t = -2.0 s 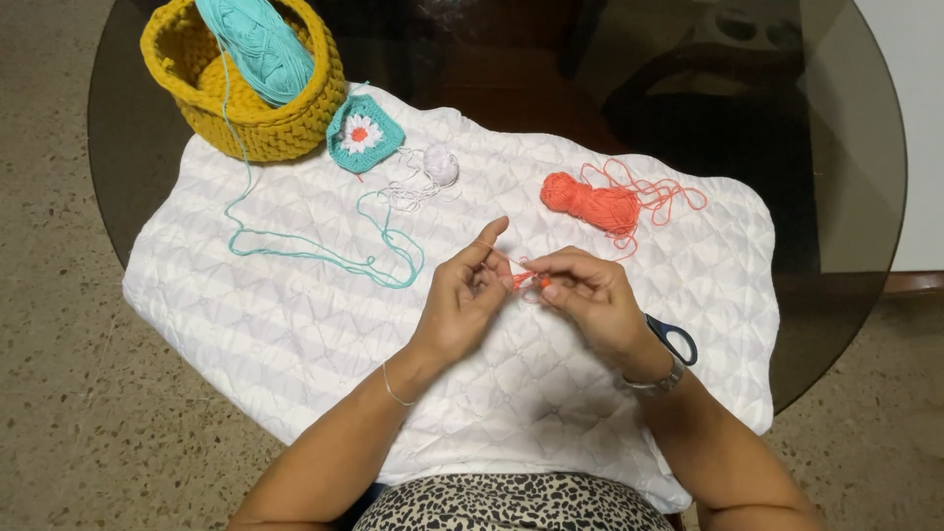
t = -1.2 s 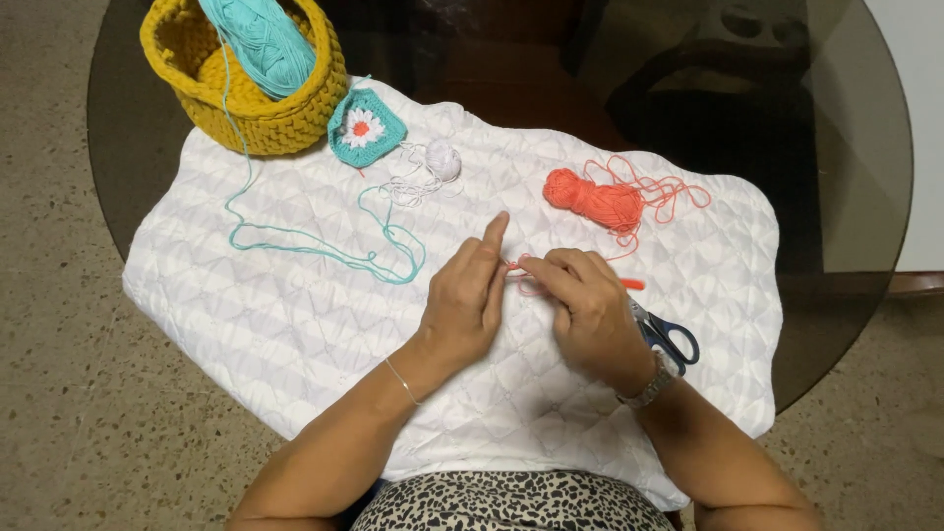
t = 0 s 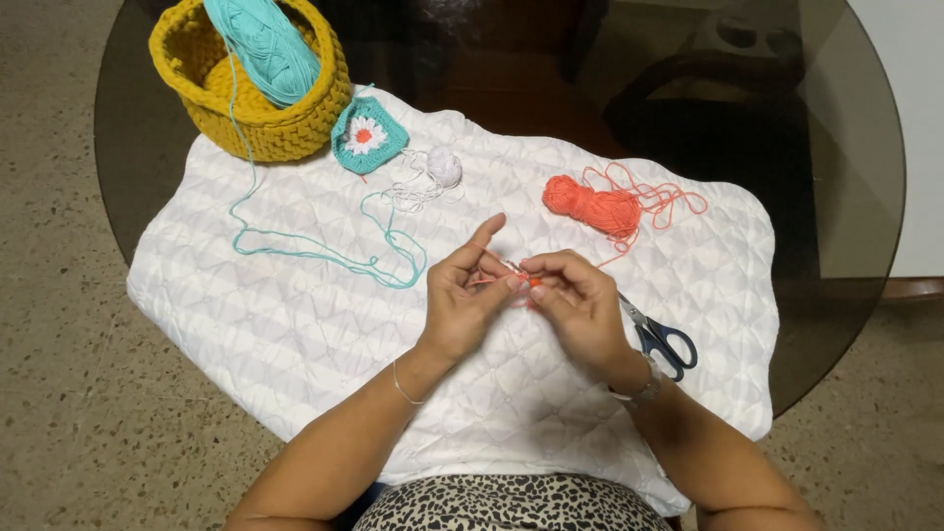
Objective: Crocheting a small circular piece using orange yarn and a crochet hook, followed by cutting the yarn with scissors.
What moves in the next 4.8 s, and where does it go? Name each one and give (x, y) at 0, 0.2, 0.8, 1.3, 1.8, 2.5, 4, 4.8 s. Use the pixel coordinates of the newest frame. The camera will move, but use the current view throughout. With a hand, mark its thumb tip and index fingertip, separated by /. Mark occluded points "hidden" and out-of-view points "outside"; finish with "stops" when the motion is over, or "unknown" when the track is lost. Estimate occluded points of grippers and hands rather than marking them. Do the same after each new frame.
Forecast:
orange-handled crochet hook: (540, 282) (575, 273) (541, 280) (581, 270) (544, 278) (569, 280) (542, 285) (581, 272)
left hand: (516, 280)/(498, 221) (509, 272)/(493, 215) (518, 286)/(520, 233) (510, 279)/(512, 225) (525, 286)/(530, 231) (519, 283)/(499, 227) (514, 284)/(496, 223) (512, 275)/(509, 233)
right hand: (527, 289)/(521, 268) (566, 274)/(531, 262) (532, 284)/(519, 270) (570, 270)/(530, 266) (536, 285)/(520, 257) (553, 278)/(519, 274) (525, 285)/(514, 273) (569, 270)/(537, 271)

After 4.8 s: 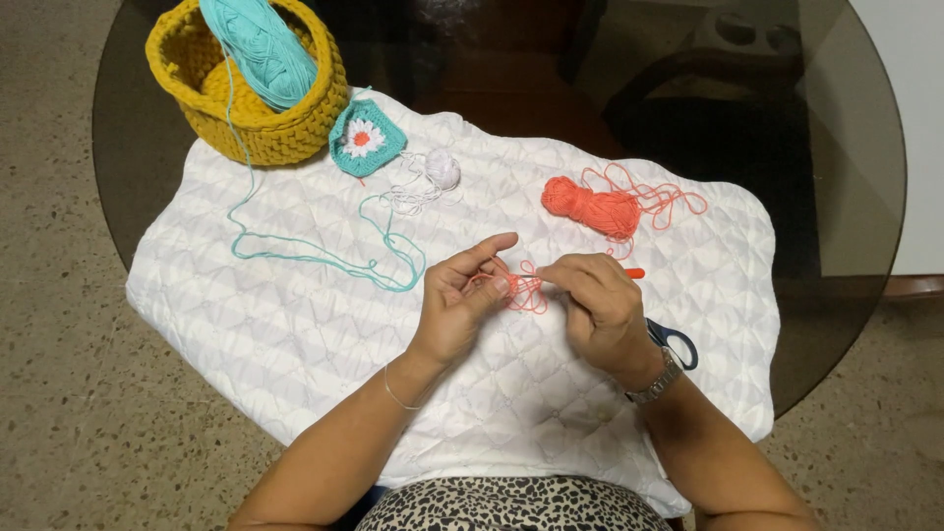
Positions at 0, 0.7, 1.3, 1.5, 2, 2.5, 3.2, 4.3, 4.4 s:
orange-handled crochet hook: (581, 274) (542, 283) (589, 274) (579, 285) (549, 295) (540, 288) (596, 273) (550, 290) (548, 291)
left hand: (512, 278)/(509, 236) (520, 288)/(506, 226) (512, 284)/(520, 240) (513, 290)/(520, 242) (523, 292)/(530, 244) (507, 268)/(524, 239) (508, 279)/(511, 234) (519, 284)/(520, 246) (523, 284)/(524, 243)
right hand: (570, 272)/(537, 273) (530, 290)/(526, 271) (579, 275)/(539, 278) (574, 281)/(536, 279) (530, 298)/(520, 275) (537, 291)/(532, 268) (553, 288)/(524, 282) (543, 291)/(523, 278) (540, 294)/(525, 280)

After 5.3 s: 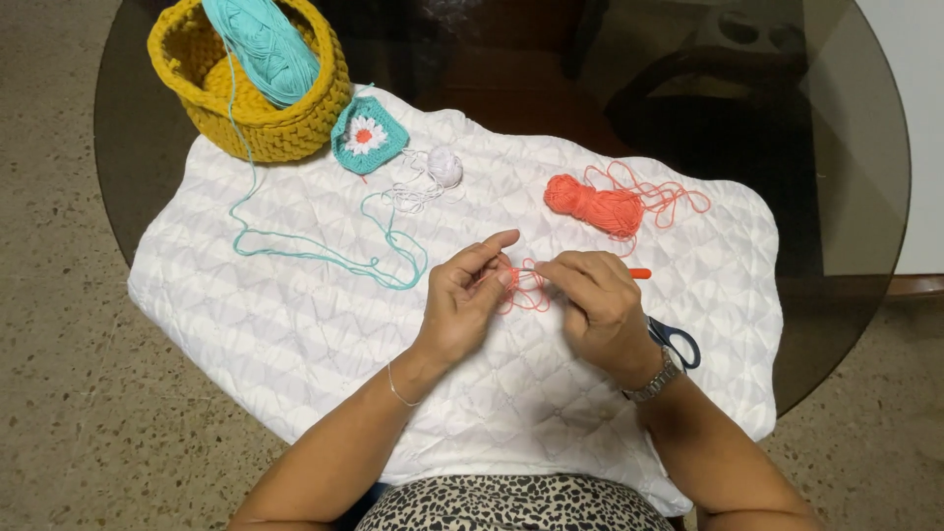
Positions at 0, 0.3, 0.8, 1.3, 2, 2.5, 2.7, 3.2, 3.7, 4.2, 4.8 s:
orange-handled crochet hook: (584, 271) (542, 291) (550, 278) (573, 292) (593, 271) (549, 284) (571, 283) (549, 288) (582, 280) (555, 285) (588, 267)
left hand: (511, 273)/(514, 234) (516, 281)/(515, 233) (524, 284)/(518, 232) (510, 282)/(527, 254) (516, 284)/(520, 242) (529, 287)/(525, 246) (524, 279)/(522, 246) (523, 282)/(510, 230) (509, 276)/(508, 228) (521, 284)/(528, 245) (517, 287)/(519, 242)
right hand: (574, 272)/(534, 269) (540, 296)/(530, 279) (546, 274)/(533, 263) (558, 285)/(534, 283) (567, 278)/(532, 285) (540, 287)/(525, 278) (552, 283)/(525, 283) (540, 282)/(521, 282) (561, 280)/(518, 277) (542, 279)/(514, 266) (580, 271)/(535, 267)

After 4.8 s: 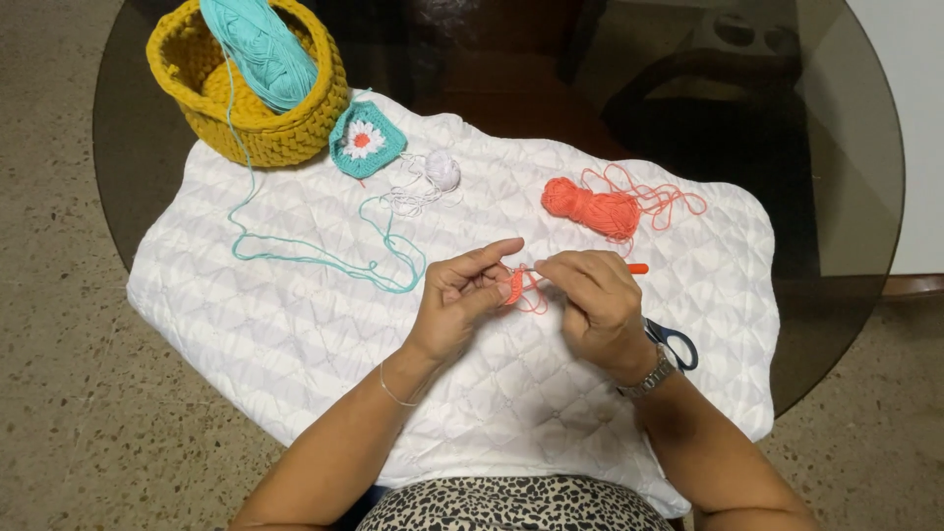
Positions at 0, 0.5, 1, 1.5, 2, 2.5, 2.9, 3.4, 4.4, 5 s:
orange-handled crochet hook: (584, 268) (543, 287) (535, 287) (583, 276) (547, 317) (600, 272) (538, 309) (561, 289) (552, 292) (574, 282)
left hand: (514, 289)/(516, 244) (524, 292)/(531, 246) (523, 292)/(523, 248) (512, 283)/(513, 244) (520, 290)/(514, 235) (518, 284)/(519, 247) (521, 281)/(511, 236) (506, 275)/(516, 245) (524, 291)/(508, 223) (513, 282)/(500, 225)
right hand: (577, 273)/(532, 269) (536, 290)/(521, 271) (531, 290)/(519, 273) (566, 277)/(529, 277) (531, 297)/(521, 266) (562, 287)/(522, 279) (527, 299)/(527, 284) (549, 287)/(523, 275) (534, 288)/(514, 279) (566, 279)/(529, 267)

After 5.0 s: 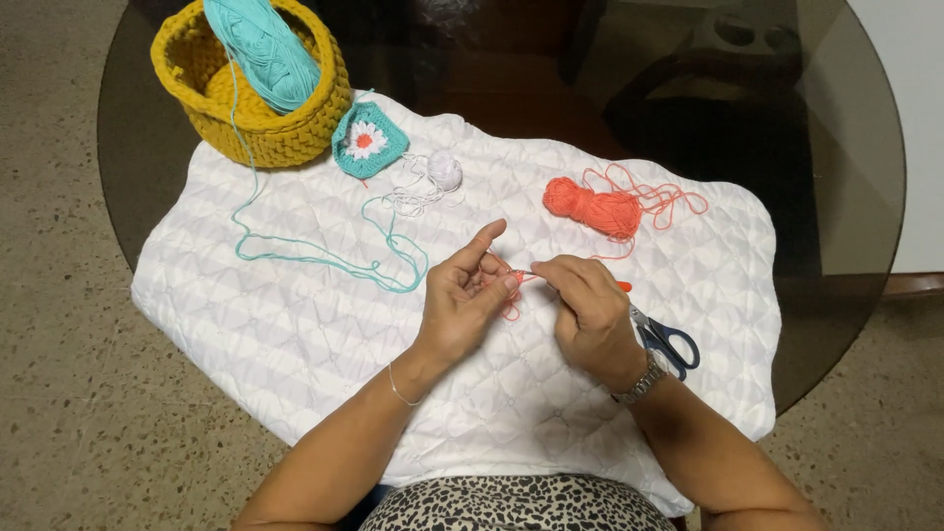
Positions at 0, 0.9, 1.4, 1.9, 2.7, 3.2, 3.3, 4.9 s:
orange-handled crochet hook: (575, 280) (534, 283) (577, 274) (564, 278) (558, 295) (563, 300) (567, 298) hidden
small orange crochet piece: (515, 279) (527, 278) (508, 279) (521, 284) (526, 299) (533, 302) (535, 298) hidden
left hand: (515, 280)/(502, 223) (521, 281)/(516, 230) (507, 276)/(513, 234) (530, 292)/(523, 275) (504, 268)/(498, 272) (498, 265)/(490, 272) (507, 265)/(496, 274) (224, 263)/(198, 211)
right hand: (568, 277)/(531, 265) (530, 286)/(524, 268) (576, 276)/(531, 267) (533, 270)/(530, 268) (528, 297)/(523, 293) (535, 305)/(533, 305) (531, 305)/(524, 300) unknown

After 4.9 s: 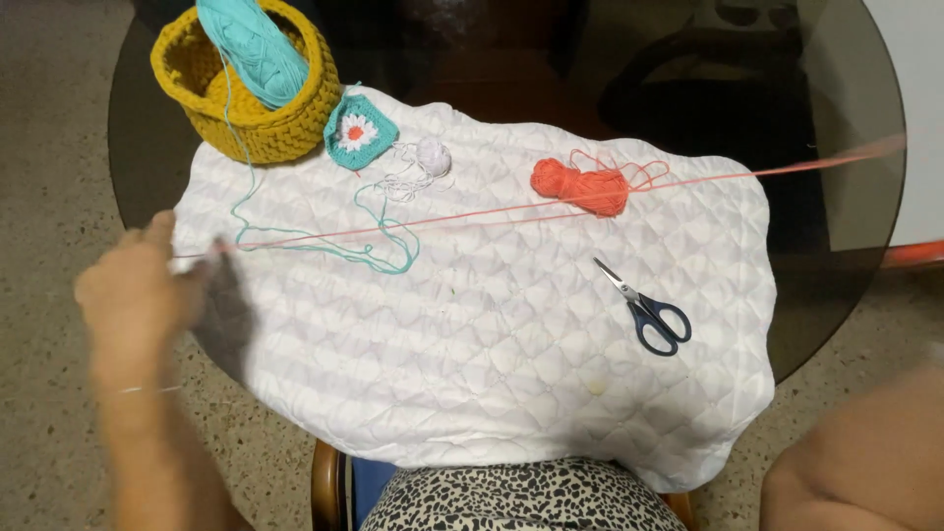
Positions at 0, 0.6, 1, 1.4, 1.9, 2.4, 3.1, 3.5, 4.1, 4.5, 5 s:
orange-handled crochet hook: hidden (545, 254) (544, 268) (531, 267) (536, 278) (536, 278) (534, 268) (535, 260) (561, 240) stops
small orange crochet piece: hidden (525, 270) (526, 250) (512, 258) (510, 267) (509, 265) (517, 259) (508, 250) (503, 244) stops
left hand: (222, 253)/(196, 205) (516, 298)/(500, 254) (523, 251)/(507, 196) (510, 245)/(504, 192) (502, 237)/(507, 207) (502, 246)/(516, 217) (517, 257)/(512, 201) (511, 247)/(499, 192) (505, 243)/(487, 192) stops

